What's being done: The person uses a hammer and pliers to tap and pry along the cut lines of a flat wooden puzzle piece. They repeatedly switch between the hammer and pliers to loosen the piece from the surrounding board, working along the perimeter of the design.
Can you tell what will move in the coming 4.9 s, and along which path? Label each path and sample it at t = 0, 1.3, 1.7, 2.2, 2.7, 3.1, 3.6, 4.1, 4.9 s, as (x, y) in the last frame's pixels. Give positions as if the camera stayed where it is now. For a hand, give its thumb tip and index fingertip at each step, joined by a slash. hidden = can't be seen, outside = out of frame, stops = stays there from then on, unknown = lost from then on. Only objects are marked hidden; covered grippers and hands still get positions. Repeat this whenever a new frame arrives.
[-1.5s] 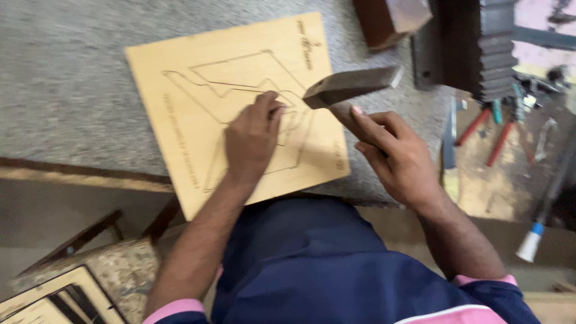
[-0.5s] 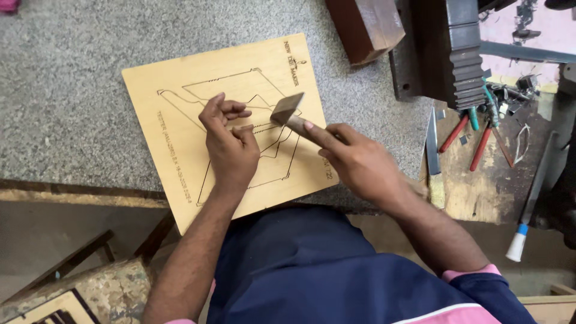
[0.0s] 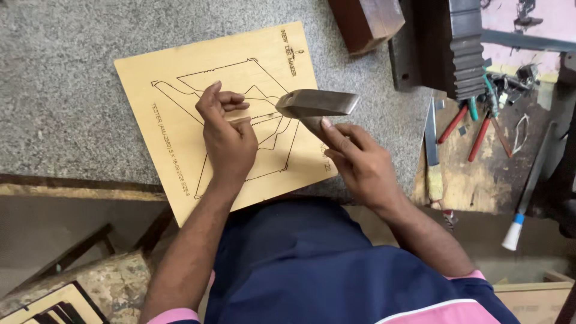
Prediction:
hammer with wooden handle: (337, 142) hidden (506, 219) stops
red-handled pincers: (472, 121) (472, 121) (472, 121) (494, 128) outside (350, 215) (368, 146) (330, 86) (317, 94)
left hand: (240, 127)/(219, 91) (166, 147)/(154, 132) (176, 148)/(161, 136) (201, 150)/(194, 134) (324, 191)/(335, 163) (350, 191)/(344, 162) (289, 128)/(268, 87) (249, 102)/(238, 72) (245, 103)/(233, 74)
right hand: (328, 158)/(322, 127) (465, 164)/(458, 142) (480, 122)/(510, 96) (502, 136)/(524, 129) outside (414, 279)/(384, 212) (382, 161)/(403, 87) (339, 117)/(363, 10) (334, 107)/(357, 13)

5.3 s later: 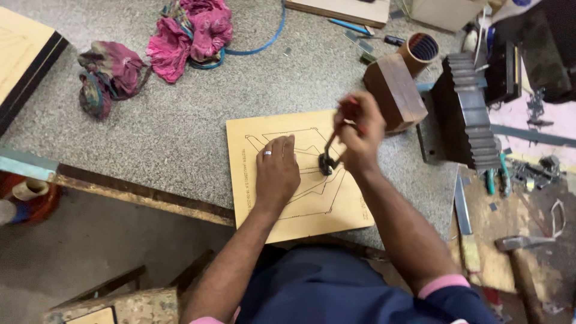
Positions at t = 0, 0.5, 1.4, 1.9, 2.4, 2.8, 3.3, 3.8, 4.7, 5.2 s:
hammer with wooden handle: (526, 283) (526, 283) (526, 283) (526, 283) (526, 275) (558, 284) (508, 259) (486, 246) (389, 229) (367, 224)
red-handled pincers: (340, 140) (349, 119) (496, 209) (486, 216) (476, 219) stops
small metal blade piece: (330, 176) (330, 176) (330, 176) (297, 180) (267, 184) (243, 187) (279, 196) (308, 193) (321, 205) (321, 208)
left hand: (292, 155)/(290, 135) (290, 158)/(288, 140) (315, 174)/(314, 157) (387, 193)/(392, 191) (281, 183)/(285, 173) (241, 194)/(237, 191) (276, 202)/(275, 198) (310, 195)/(309, 191) (320, 208)/(317, 204) (320, 211)/(312, 202)
right hand: (348, 119)/(342, 88) (357, 88)/(354, 66) (521, 226)/outside (452, 227)/(461, 205) (511, 274)/(535, 260) (553, 287)/(556, 279) (494, 250)/(501, 246) (460, 244)/(459, 231) (375, 237)/(373, 216) (365, 239)/(357, 217)

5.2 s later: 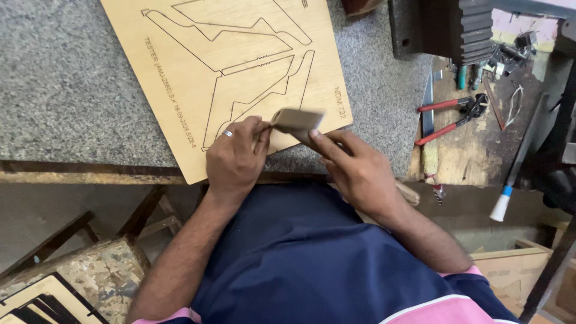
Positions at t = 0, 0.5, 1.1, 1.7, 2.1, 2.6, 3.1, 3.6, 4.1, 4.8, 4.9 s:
hammer with wooden handle: (337, 153) (346, 147) (458, 154) (487, 171) (487, 171) (487, 171) (487, 171) (487, 171) (487, 171) (487, 162) (502, 162)
red-handled pincers: (453, 115) (453, 115) (453, 115) (456, 107) (512, 122) (296, 112) (264, 94) (348, 114) (411, 105) (408, 99) (408, 99)
small metal blade piece: (271, 126) (273, 123) (273, 123) (273, 123) (273, 123) (277, 124) (281, 125) (285, 126) (254, 100) (257, 93) (257, 97)
left hand: (270, 127)/(256, 118) (234, 138)/(222, 117) (235, 141)/(222, 114) (215, 81)/(205, 48) (216, 66)/(216, 36) (211, 68)/(212, 40) (210, 68)/(213, 34) (285, 137)/(282, 106) (255, 106)/(254, 97) (258, 95)/(256, 90) (259, 96)/(255, 91)
right hand: (331, 164)/(322, 137) (331, 161)/(322, 131) (429, 158)/(442, 141) (445, 129)/(449, 93) (501, 129)/(562, 82) (300, 129)/(327, 42) (248, 26)/outside (367, 109)/(369, 50) (372, 140)/(367, 111) (478, 164)/(490, 152) (492, 163)/(511, 147)

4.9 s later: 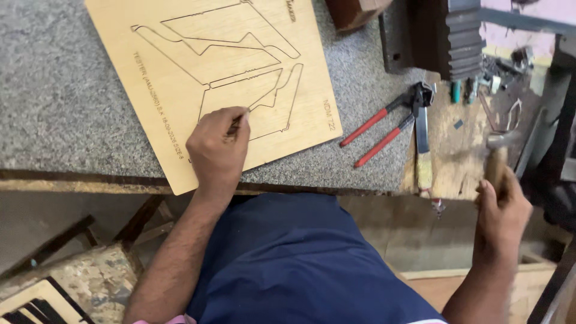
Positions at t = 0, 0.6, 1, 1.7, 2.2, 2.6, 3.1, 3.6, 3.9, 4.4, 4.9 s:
hammer with wooden handle: (493, 180) (311, 141) (306, 136) (301, 139) (465, 171) (456, 184) stops
red-handled pincers: (392, 121) (392, 121) (392, 121) (392, 121) (392, 121) (392, 121) (427, 116) (253, 99) (246, 136) (263, 153) (366, 136)
small metal blade piece: (247, 111) (249, 105) (254, 101) hidden hidden hidden hidden hidden hidden hidden (295, 127)
left hand: (245, 111)/(242, 107) (247, 111)/(231, 104) (246, 109)/(229, 102) (220, 121)/(202, 94) (219, 122)/(202, 89) (227, 117)/(207, 84) (199, 103)/(195, 72) (207, 104)/(200, 69) (206, 103)/(198, 70) (208, 104)/(201, 74) (285, 148)/(286, 118)
right hand: (483, 181)/(502, 165) (307, 150)/(290, 119) (309, 148)/(293, 114) (304, 151)/(289, 118) (444, 168)/(455, 163) (410, 154)/(388, 129) (459, 121)/(474, 79) (286, 128)/outside (282, 152)/(267, 143) (290, 182)/(292, 180) (441, 161)/(488, 122)

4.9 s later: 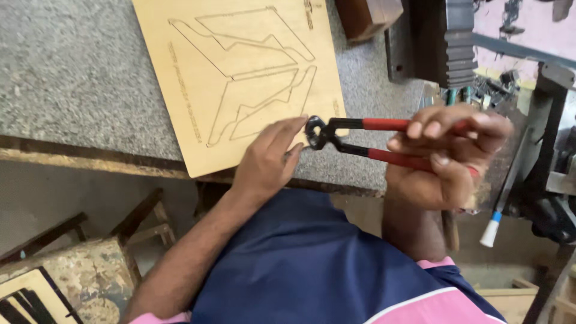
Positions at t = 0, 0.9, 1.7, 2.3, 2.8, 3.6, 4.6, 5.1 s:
hammer with wooden handle: (448, 214) (448, 214) (453, 187) (386, 186) (314, 162) (309, 170) (344, 131) (349, 133)
red-handled pincers: (373, 140) (393, 135) (388, 136) (388, 136) (388, 136) (388, 136) (388, 136) (402, 127)
small metal blade piece: (308, 131) (202, 124) (241, 141) (244, 138) (231, 146) hidden (248, 141) (248, 141)
left hand: (297, 150)/(301, 122) (199, 129)/(195, 115) (240, 146)/(238, 142) (240, 148)/(244, 141) (241, 146)/(224, 144) (212, 157)/(197, 135) (188, 140)/(175, 112) (187, 121)/(187, 96)
right hand: (438, 162)/(476, 128) (359, 165)/(362, 142) (443, 184)/(459, 173) (375, 194)/(378, 166) (300, 173)/(286, 146) (301, 176)/(286, 152) (359, 129)/(346, 106) (397, 151)/(387, 123)

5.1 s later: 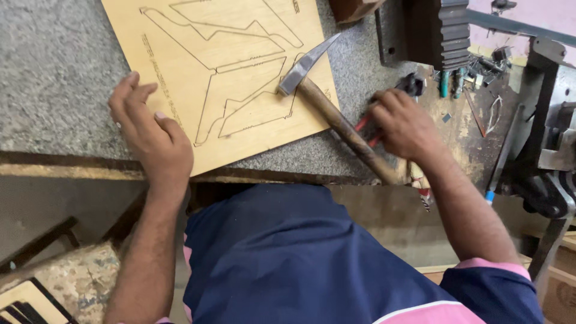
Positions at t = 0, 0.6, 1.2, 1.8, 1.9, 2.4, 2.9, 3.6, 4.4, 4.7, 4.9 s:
wooden board with cut pattern: (225, 66) (225, 66) (225, 66) (225, 66) (225, 66) (225, 66) (225, 66) (225, 66) (226, 68) (214, 64) (207, 50)
hammer with wooden handle: (335, 119) (335, 119) (335, 119) (335, 119) (335, 119) (335, 119) (335, 119) (335, 119) (346, 127) (446, 150) (467, 150)
red-handled pincers: (385, 110) (308, 123) (251, 138) (240, 176) (254, 160) (255, 160) (354, 137) (431, 148) (407, 116) stops
small metal blade piece: (228, 136) (228, 136) hidden hidden hidden hidden hidden hidden (204, 112) (119, 81) (81, 53)
left hand: (159, 123)/(154, 96) (189, 121)/(187, 98) (194, 119)/(188, 96) (196, 122)/(194, 94) (198, 123)/(194, 95) (201, 125)/(194, 98) (195, 129)/(189, 100) (254, 142)/(260, 126) (197, 120)/(179, 94) (107, 88)/(75, 60) (73, 66)/(51, 37)
right hand: (382, 134)/(370, 107) (334, 142)/(375, 47) (266, 165)/(288, 71) (275, 211)/(275, 206) (284, 181)/(283, 143) (295, 205)/(293, 169) (425, 160)/(466, 122) (452, 165)/(487, 156) (342, 158)/(353, 123) (376, 142)/(395, 135) (410, 133)/(417, 128)

